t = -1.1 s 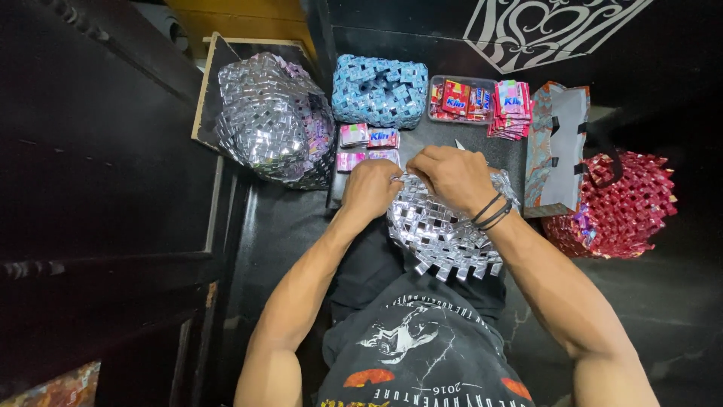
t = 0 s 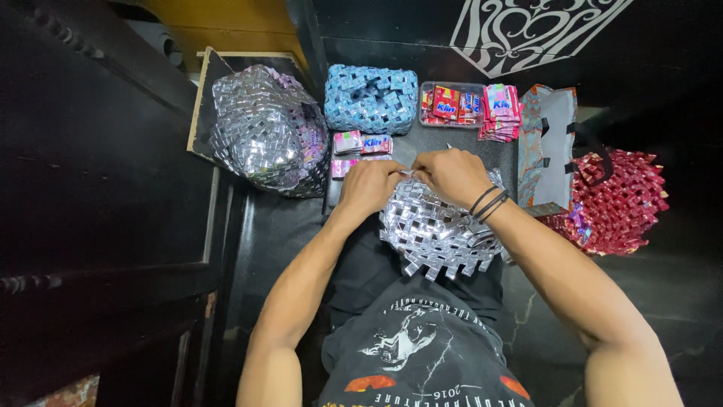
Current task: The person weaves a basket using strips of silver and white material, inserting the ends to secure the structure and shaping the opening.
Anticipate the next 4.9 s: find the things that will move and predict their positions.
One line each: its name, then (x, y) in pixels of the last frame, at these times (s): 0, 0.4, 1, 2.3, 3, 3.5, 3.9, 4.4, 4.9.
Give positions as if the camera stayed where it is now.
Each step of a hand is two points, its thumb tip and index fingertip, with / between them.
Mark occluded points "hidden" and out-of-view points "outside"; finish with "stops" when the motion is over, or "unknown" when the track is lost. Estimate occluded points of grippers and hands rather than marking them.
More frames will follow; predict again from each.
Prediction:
unfinished silver woven basket: (441, 224) (439, 223) (438, 219) (442, 228) (442, 230) (435, 211) (431, 200) (425, 200) (423, 196)
left hand: (396, 176)/(403, 171) (396, 180)/(394, 178) (397, 178)/(397, 172) (414, 178)/(418, 171) (406, 178)/(408, 178) (396, 163)/(396, 159) (399, 145)/(398, 142) (390, 146)/(392, 146) (394, 156)/(393, 140)
right hand: (422, 174)/(421, 173) (425, 170)/(423, 171) (428, 165)/(422, 158) (432, 169)/(438, 169) (445, 176)/(446, 172) (483, 176)/(482, 158) (444, 189)/(447, 186) (434, 185)/(438, 182) (452, 149)/(448, 119)

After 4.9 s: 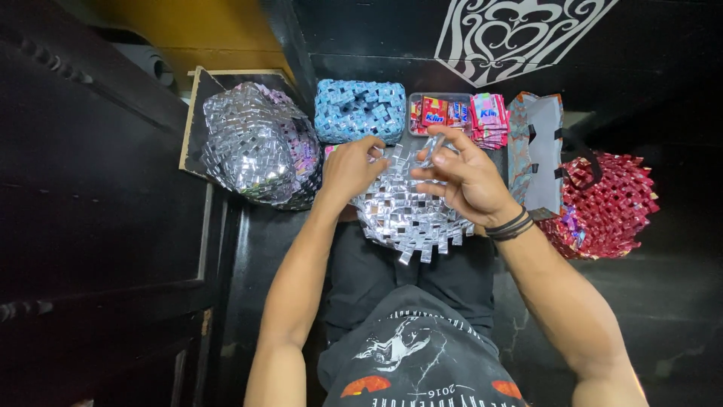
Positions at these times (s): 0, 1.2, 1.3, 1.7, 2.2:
folded silver strip: (429, 150) (410, 136) (404, 140) (387, 154) (382, 154)
left hand: (382, 165)/(381, 150) (390, 143)/(379, 127) (377, 145)/(360, 117) (374, 166)/(377, 156) (379, 169)/(380, 152)
right hand: (437, 156)/(432, 127) (432, 131)/(427, 127) (419, 134)/(415, 132) (403, 156)/(401, 155) (400, 153)/(397, 151)

